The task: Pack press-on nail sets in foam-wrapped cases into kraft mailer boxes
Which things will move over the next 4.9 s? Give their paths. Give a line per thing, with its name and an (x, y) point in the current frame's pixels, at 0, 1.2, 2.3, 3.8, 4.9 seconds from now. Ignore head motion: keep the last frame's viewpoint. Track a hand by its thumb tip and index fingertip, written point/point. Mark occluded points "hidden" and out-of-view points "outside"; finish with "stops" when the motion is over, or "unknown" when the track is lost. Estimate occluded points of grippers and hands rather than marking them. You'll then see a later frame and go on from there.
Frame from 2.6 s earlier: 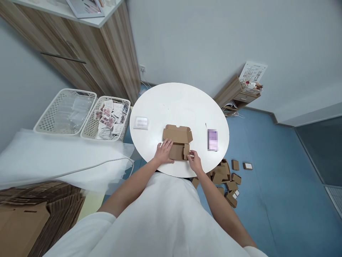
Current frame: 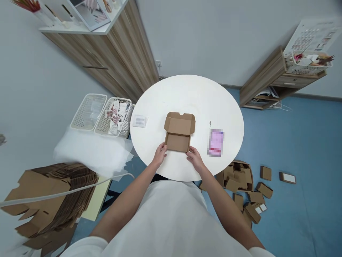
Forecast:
foam-wrapped nail case: (139, 121) (139, 121) (140, 128) (175, 151) (171, 141)
left hand: (165, 146)/(164, 143) (135, 128)/(131, 123) (137, 131)/(138, 127) (172, 158)/(176, 153) (163, 129)/(165, 132)
right hand: (188, 153)/(189, 147) (146, 136)/(148, 133) (146, 132)/(149, 130) (179, 159)/(179, 155) (193, 130)/(191, 133)

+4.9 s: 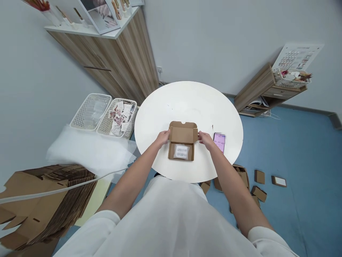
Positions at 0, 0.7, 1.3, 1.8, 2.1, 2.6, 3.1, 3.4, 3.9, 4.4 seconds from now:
kraft cardboard mailer box: (182, 141) (181, 132) (180, 141) (180, 144) (180, 145) (180, 145) (184, 144) (188, 149) (188, 144) (188, 141)
left hand: (170, 130)/(171, 134) (166, 121)/(173, 125) (163, 128)/(170, 131) (170, 143)/(167, 138) (169, 146)/(167, 142) (168, 150)/(169, 145) (174, 149)/(175, 145) (179, 157)/(179, 144) (179, 145)/(178, 139) (178, 142)/(178, 136)
right hand: (199, 132)/(196, 135) (197, 128)/(193, 126) (197, 142)/(192, 135) (192, 147)/(191, 145) (191, 151)/(192, 148) (191, 154)/(191, 150) (197, 150)/(197, 147) (202, 150)/(200, 147) (202, 145)/(200, 141) (202, 139)/(199, 140)

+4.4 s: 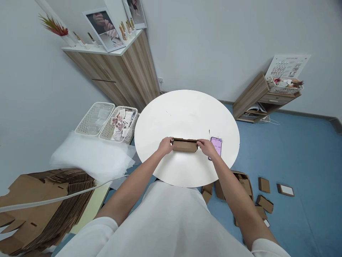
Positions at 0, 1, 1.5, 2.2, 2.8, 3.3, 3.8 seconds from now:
kraft cardboard mailer box: (185, 145) (185, 145) (184, 148) (183, 149) (183, 154) (183, 154) (184, 161)
left hand: (175, 146)/(175, 140) (173, 141)/(175, 140) (175, 148)/(174, 143) (174, 153)/(173, 146) (176, 159)/(175, 155) (175, 160)/(174, 154) (172, 166)/(175, 155)
right hand: (198, 143)/(195, 143) (199, 143)/(197, 143) (197, 149)/(196, 146) (195, 152)/(195, 150) (193, 161)/(194, 155) (192, 164)/(196, 155) (190, 174)/(196, 166)

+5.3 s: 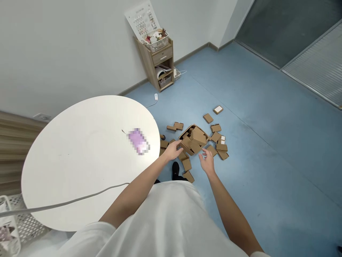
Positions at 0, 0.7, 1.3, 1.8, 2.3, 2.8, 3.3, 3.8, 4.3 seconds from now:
card of pink press-on nails: hidden hidden hidden hidden hidden hidden outside (1, 241) outside
left hand: (183, 149)/(182, 140) (118, 192)/(120, 185) (116, 189)/(117, 184) (106, 185)/(104, 181) (59, 230)/(57, 228) outside outside outside outside
right hand: (200, 154)/(202, 149) (147, 165)/(146, 160) (138, 155)/(138, 146) (128, 162)/(126, 155) (92, 195)/(86, 188) (29, 242)/(20, 238) (2, 242)/outside (7, 245)/outside outside

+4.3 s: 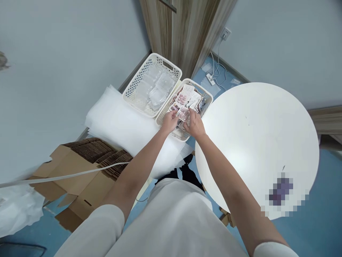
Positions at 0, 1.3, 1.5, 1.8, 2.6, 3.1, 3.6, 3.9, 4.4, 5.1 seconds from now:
card of pink press-on nails: (183, 114) (215, 140) (214, 139) (214, 138) (216, 131) (218, 132) (217, 129) stops
left hand: (179, 117)/(180, 112) (205, 144)/(207, 135) (206, 140)/(211, 132) (208, 137)/(213, 131) (208, 130)/(212, 124) (211, 128)/(214, 125) (208, 131)/(210, 125) (208, 131)/(211, 122) (207, 134)/(210, 123) (201, 151)/(198, 139)
right hand: (186, 122)/(189, 108) (223, 154)/(224, 144) (222, 155)/(222, 146) (222, 153)/(222, 145) (224, 143)/(224, 140) (226, 142)/(225, 138) (221, 135)/(224, 128) (216, 137)/(220, 127) (215, 138)/(220, 128) (224, 166)/(224, 156)

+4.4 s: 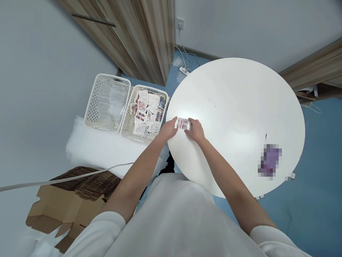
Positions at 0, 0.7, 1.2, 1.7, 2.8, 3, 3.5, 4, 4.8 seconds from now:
clear plastic case: hidden hidden hidden hidden (114, 100) (113, 100) (105, 114) (140, 182) (228, 195)
left hand: (177, 129)/(177, 117) (169, 149)/(165, 138) (140, 165)/(136, 156) (102, 171)/(86, 160) (91, 104)/(108, 102) (89, 105)/(106, 102) (92, 122)/(99, 118) (132, 189)/(134, 171) (224, 191)/(222, 180)
right hand: (186, 131)/(188, 119) (197, 156)/(196, 146) (178, 161)/(177, 153) (130, 161)/(127, 147) (123, 102)/(118, 90) (121, 103)/(116, 91) (106, 117)/(108, 103) (143, 188)/(149, 175) (225, 210)/(230, 195)

